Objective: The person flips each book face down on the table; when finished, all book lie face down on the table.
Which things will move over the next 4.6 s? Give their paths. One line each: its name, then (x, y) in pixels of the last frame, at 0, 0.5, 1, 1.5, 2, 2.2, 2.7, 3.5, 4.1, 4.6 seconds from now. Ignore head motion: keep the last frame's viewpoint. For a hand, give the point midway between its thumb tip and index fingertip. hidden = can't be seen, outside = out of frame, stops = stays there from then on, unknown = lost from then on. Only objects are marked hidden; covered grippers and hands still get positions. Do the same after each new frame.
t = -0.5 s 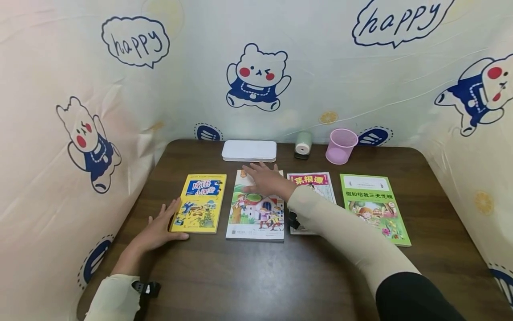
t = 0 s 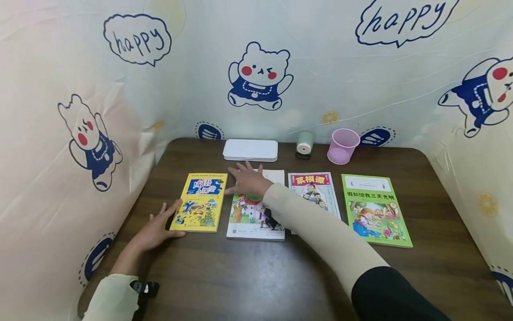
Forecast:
left hand: (176, 215) (176, 216) (175, 213) (173, 209) (172, 202) (171, 201) (174, 200) (184, 201) (182, 209) (195, 212)

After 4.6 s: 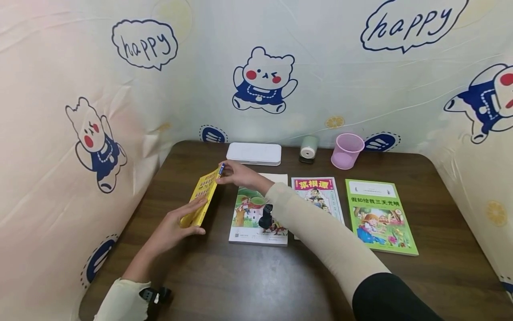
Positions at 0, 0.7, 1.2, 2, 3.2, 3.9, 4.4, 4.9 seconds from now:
left hand: (198, 215) (209, 218) (215, 219) (215, 221) unknown
right hand: (209, 173) (216, 177) (219, 180) (220, 182) (243, 181) (267, 181) (275, 180) (275, 182)

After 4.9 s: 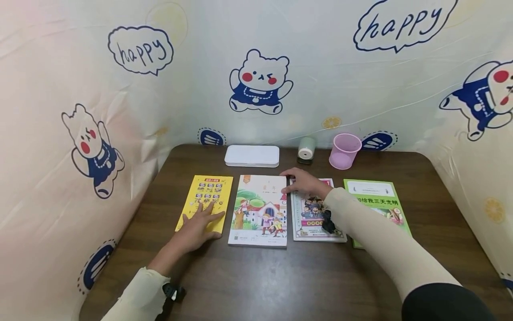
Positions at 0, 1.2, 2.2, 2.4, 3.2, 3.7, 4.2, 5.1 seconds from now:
white textbook with cartoon house cover: (259, 210) (259, 210) (260, 208) (261, 207) (262, 202) (262, 202) (262, 202) (250, 202)
left hand: (215, 223) (232, 230) (233, 224) (235, 221) (239, 212) (239, 215) (242, 219) (235, 214)
right hand: (273, 184) (273, 183) (274, 183) (274, 183) (274, 182) (260, 178) (250, 164) (238, 154)

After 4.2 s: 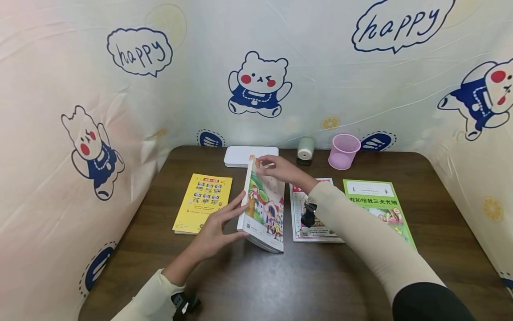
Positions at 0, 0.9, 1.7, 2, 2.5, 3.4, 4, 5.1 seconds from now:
white textbook with cartoon house cover: (262, 203) (250, 202) (238, 200) (244, 202) (250, 204) (253, 207) (255, 207) (258, 205)
left hand: (242, 220) (235, 215) (237, 221) (245, 224) (254, 228) (268, 230) (274, 231) (276, 234)
right hand: (249, 164) (238, 155) (240, 158) (247, 161) (256, 166) (268, 174) (272, 177) (274, 180)

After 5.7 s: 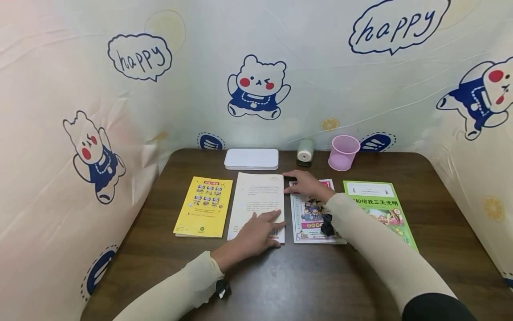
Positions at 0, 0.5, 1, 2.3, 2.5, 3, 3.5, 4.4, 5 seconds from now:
right hand: (276, 181) (290, 184) (313, 185) (323, 186) (323, 185) (322, 186) (322, 186) (322, 185) (316, 184)

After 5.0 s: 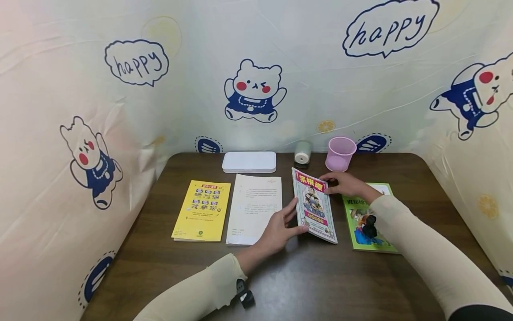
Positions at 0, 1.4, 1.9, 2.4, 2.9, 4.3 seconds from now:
pale blue book with pink title banner: (314, 205) (306, 201) (292, 200) (295, 199) (305, 201) (314, 212)
left hand: (296, 211) (298, 211) (297, 210) (305, 213) (313, 211) (306, 236)
right hand: (314, 185) (293, 163) (289, 161) (292, 164) (305, 170) (322, 190)

